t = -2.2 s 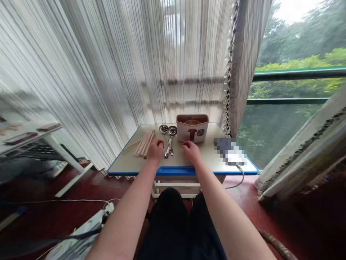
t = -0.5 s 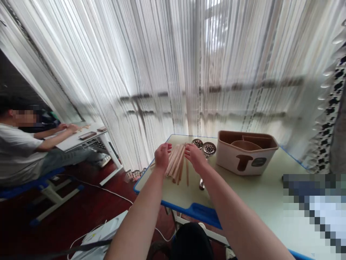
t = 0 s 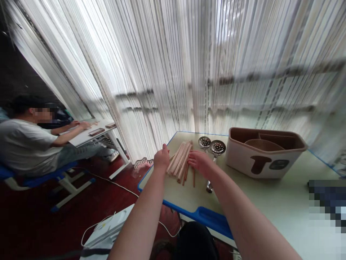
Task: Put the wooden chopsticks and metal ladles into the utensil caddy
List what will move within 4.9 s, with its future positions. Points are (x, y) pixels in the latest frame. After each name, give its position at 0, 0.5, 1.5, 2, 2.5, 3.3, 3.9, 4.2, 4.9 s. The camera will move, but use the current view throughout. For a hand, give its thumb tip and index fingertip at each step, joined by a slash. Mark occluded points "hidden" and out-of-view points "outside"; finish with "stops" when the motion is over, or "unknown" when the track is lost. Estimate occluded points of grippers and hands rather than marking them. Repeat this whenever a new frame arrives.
brown wooden chopstick: (194, 170) (194, 170) (194, 170) (194, 170) (194, 170) (194, 170) (199, 164) stops
bunch of pale chopsticks: (178, 159) (176, 160) (171, 161) (167, 162) stops
right hand: (188, 154)/(189, 151) (186, 157)/(186, 153) (180, 160)/(179, 153) (200, 150)/(197, 146) (199, 149)/(198, 150) (196, 152)/(196, 152) (200, 153)/(198, 152) (200, 152)/(199, 152) (198, 162)/(198, 157)

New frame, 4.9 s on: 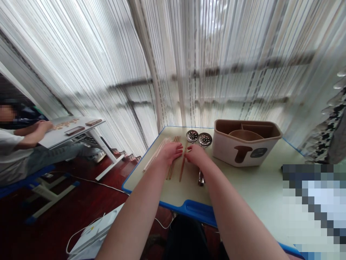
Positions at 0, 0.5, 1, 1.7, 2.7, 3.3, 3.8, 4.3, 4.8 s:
brown wooden chopstick: (183, 160) (183, 161) (185, 152) (182, 146) (177, 152) (197, 117) (257, 60) (290, 64) (291, 74)
left hand: (183, 144)/(182, 145) (174, 140)/(175, 139) (172, 140)/(171, 140) (168, 138)/(168, 136) (172, 134)/(172, 134) (200, 105)/(198, 103) (250, 60)/(246, 58) (282, 62)/(277, 57) (288, 73)/(285, 68)
right hand: (185, 156)/(186, 151) (182, 157)/(185, 156) (187, 153)/(188, 155) (182, 145)/(182, 147) (177, 150)/(177, 152) (194, 131)/(191, 132) (245, 96)/(240, 100) (266, 93)/(259, 99) (266, 99)/(263, 101)

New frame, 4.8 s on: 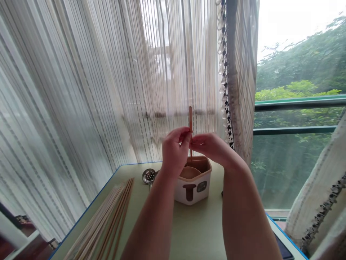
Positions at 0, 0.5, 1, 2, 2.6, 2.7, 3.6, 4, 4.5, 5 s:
brown wooden chopstick: (191, 137) (185, 132) (186, 130) (184, 135) (189, 144) (188, 145) (182, 150) (184, 153) (186, 156) (187, 156)
left hand: (192, 133)/(191, 129) (185, 131)/(184, 127) (186, 130)/(185, 125) (184, 131)/(182, 128) (188, 139)/(188, 136) (187, 139)/(188, 135) (182, 141)/(181, 138) (184, 142)/(183, 139) stops
right hand: (190, 146)/(189, 147) (189, 146)/(187, 145) (188, 143)/(187, 143) (187, 144)/(186, 145) (191, 150)/(191, 152) (191, 151)/(191, 153) (183, 154)/(183, 155) (185, 154)/(185, 154) (187, 155)/(186, 155) (187, 155)/(187, 156)

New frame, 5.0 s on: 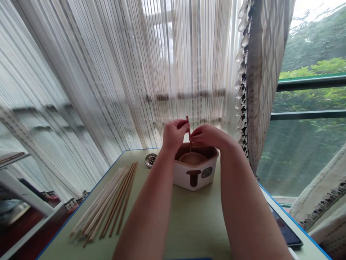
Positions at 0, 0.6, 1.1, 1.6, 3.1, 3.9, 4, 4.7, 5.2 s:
brown wooden chopstick: (128, 196) (128, 196) (128, 196) (128, 196) (138, 188) (127, 193) (124, 190) (148, 115) (184, 95)
left hand: (190, 124)/(189, 122) (180, 117)/(178, 112) (132, 127)/(123, 117) (120, 168)/(121, 166) (120, 173)/(119, 174) (118, 168)/(117, 167) (116, 165)/(116, 164) (143, 95)/(143, 94) (185, 85)/(183, 81)
right hand: (191, 139)/(190, 141) (193, 136)/(192, 134) (166, 127)/(164, 115) (118, 183)/(117, 180) (139, 188)/(142, 188) (124, 191)/(126, 193) (121, 188)/(124, 191) (157, 128)/(156, 133) (188, 115)/(186, 118)

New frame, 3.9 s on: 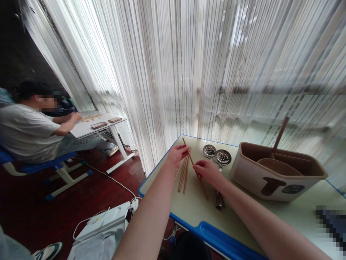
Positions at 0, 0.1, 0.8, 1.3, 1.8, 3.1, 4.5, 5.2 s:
brown wooden chopstick: (196, 169) (195, 166) (258, 116) (304, 101) (288, 114) (282, 135) (275, 142) (275, 142)
left hand: (189, 147)/(187, 146) (190, 145)/(188, 143) (271, 89)/(262, 87) (338, 78)/(327, 73) (313, 97)/(305, 93) (302, 107)/(294, 107) (220, 116)/(216, 115) (185, 152)/(184, 149)
right hand: (194, 166)/(194, 169) (194, 163)/(194, 167) (266, 124)/(257, 128) (308, 116)/(296, 119) (293, 122)/(285, 124) (286, 141)/(281, 143) (264, 136)/(255, 133) (193, 174)/(187, 174)

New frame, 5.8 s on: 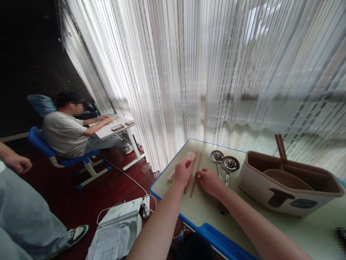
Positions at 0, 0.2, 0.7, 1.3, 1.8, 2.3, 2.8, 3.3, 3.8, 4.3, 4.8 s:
brown wooden chopstick: (196, 176) (204, 177) (201, 173) (198, 174) (243, 138) (307, 120) (313, 125) (297, 130) (292, 137) (293, 146) (292, 149)
left hand: (192, 164)/(193, 161) (194, 164)/(194, 161) (196, 161)/(195, 161) (198, 157)/(196, 154) (249, 130)/(242, 126) (321, 115)/(311, 110) (324, 122)/(321, 117) (307, 119)/(300, 117) (300, 119)/(293, 118) (294, 123)/(290, 123) (294, 130)/(289, 129)
right hand: (198, 177)/(196, 177) (203, 176)/(202, 176) (202, 173)/(200, 172) (198, 175)/(197, 175) (247, 151)/(241, 152) (309, 140)/(299, 139) (311, 142)/(303, 140) (298, 145)/(290, 146) (294, 150)/(287, 151) (294, 152)/(287, 152) (292, 157)/(286, 156)

